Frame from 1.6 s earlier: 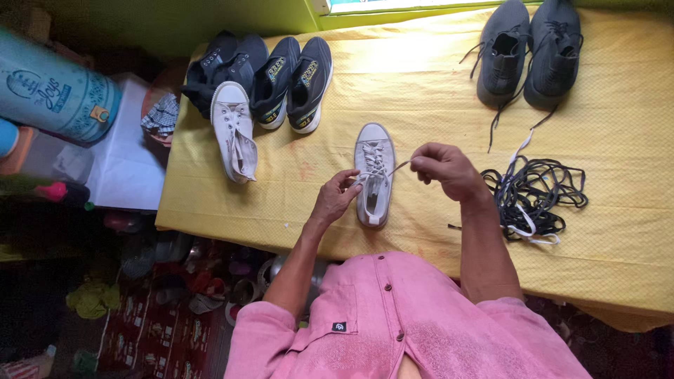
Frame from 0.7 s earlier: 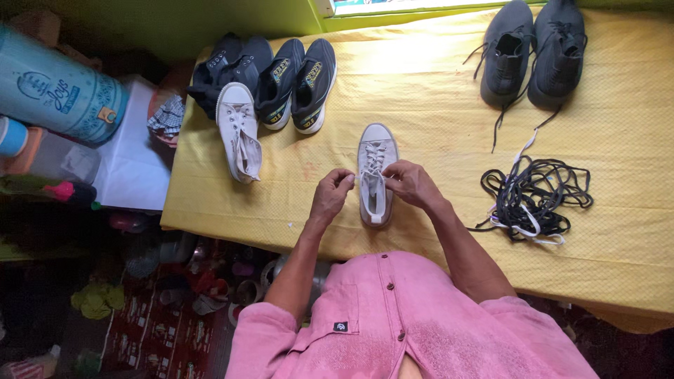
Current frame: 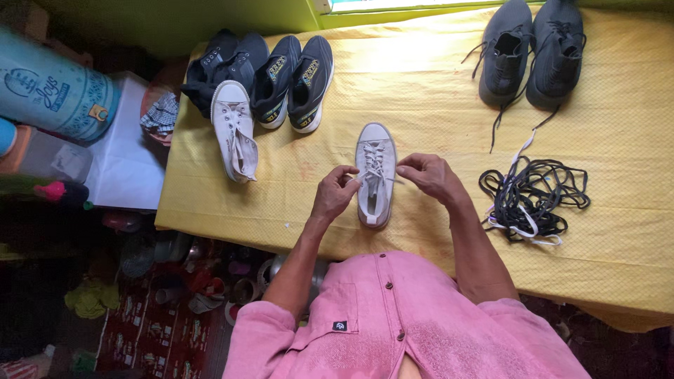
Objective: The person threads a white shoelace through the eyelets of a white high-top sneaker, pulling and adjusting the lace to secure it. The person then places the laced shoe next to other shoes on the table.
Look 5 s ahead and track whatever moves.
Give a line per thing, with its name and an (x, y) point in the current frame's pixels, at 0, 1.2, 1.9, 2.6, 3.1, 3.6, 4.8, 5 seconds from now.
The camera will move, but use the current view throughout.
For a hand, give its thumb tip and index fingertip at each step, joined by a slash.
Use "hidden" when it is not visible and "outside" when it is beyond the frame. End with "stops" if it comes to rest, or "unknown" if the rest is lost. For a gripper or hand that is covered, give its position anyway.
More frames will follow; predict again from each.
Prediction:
white high-top sneaker: (375, 175) (374, 177) (386, 160) (392, 142) (419, 97) (443, 28) (455, 24) (456, 24)
white shoelace: (375, 166) (374, 168) (391, 150) (396, 131) (427, 85) (447, 13) (458, 13) (458, 12)
left hand: (359, 180)/(357, 173) (356, 183)/(362, 185) (367, 164)/(370, 159) (373, 153)/(373, 139) (394, 114)/(396, 96) (423, 48)/(426, 26) (444, 18)/(458, 22) (440, 25)/(452, 29)
right hand: (399, 168)/(399, 167) (384, 171)/(383, 176) (400, 157)/(396, 160) (394, 156)/(397, 143) (416, 110)/(418, 96) (486, 6)/(456, 26) (485, 4)/(461, 19) (482, 8)/(462, 17)

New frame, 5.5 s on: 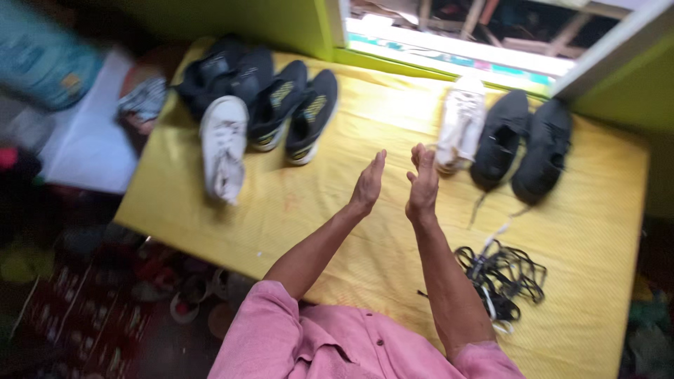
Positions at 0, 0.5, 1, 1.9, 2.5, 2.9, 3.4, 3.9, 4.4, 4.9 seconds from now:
white high-top sneaker: (224, 147) (224, 147) (241, 152) (312, 190) (402, 197) (408, 191) (416, 192) (407, 197) (403, 207) (403, 207)
white shoelace: (487, 290) (487, 290) (487, 290) (487, 290) (487, 290) (487, 290) (487, 290) (508, 282) (485, 277) (466, 254)
left hand: (378, 157)/(384, 153) (274, 194)/(274, 177) (221, 189)/(208, 171) (284, 219)/(296, 214) (393, 211)/(396, 202) (415, 226)/(402, 197) (430, 239)/(415, 202) (391, 220)/(384, 193) (395, 232)/(395, 209) (421, 221)/(417, 201)
right hand: (434, 154)/(420, 145) (316, 175)/(307, 177) (247, 179)/(255, 175) (319, 209)/(317, 203) (422, 210)/(417, 207) (434, 221)/(429, 219) (487, 231)/(500, 229) (492, 234)/(501, 230) (450, 216)/(455, 211) (436, 211)/(432, 206)

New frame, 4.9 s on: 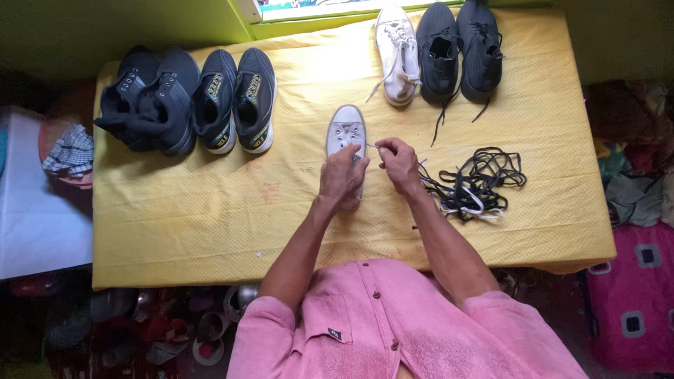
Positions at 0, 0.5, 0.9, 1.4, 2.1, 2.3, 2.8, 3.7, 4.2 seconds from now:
white shoelace: (427, 179) (394, 157) (386, 157) (360, 135) (375, 156) (386, 145) (383, 152) (368, 149) (367, 162)
bunch of black shoelaces: (477, 183) (477, 183) (477, 183) (482, 171) (498, 170) stops
left hand: (367, 161)/(359, 145) (390, 155)/(391, 141) (375, 141)/(381, 139) (244, 102)/(253, 100) (249, 129)/(250, 128) (364, 153)/(366, 149) (376, 160)/(383, 148) (280, 127)/(287, 126) (359, 155)/(363, 159)
right hand: (381, 148)/(377, 145) (386, 132)/(386, 127) (387, 157)/(390, 145) (422, 177)/(425, 166) (460, 142)/(451, 145) (411, 145)/(405, 146) (394, 155)/(381, 152) (499, 151)/(489, 148) (358, 177)/(357, 145)

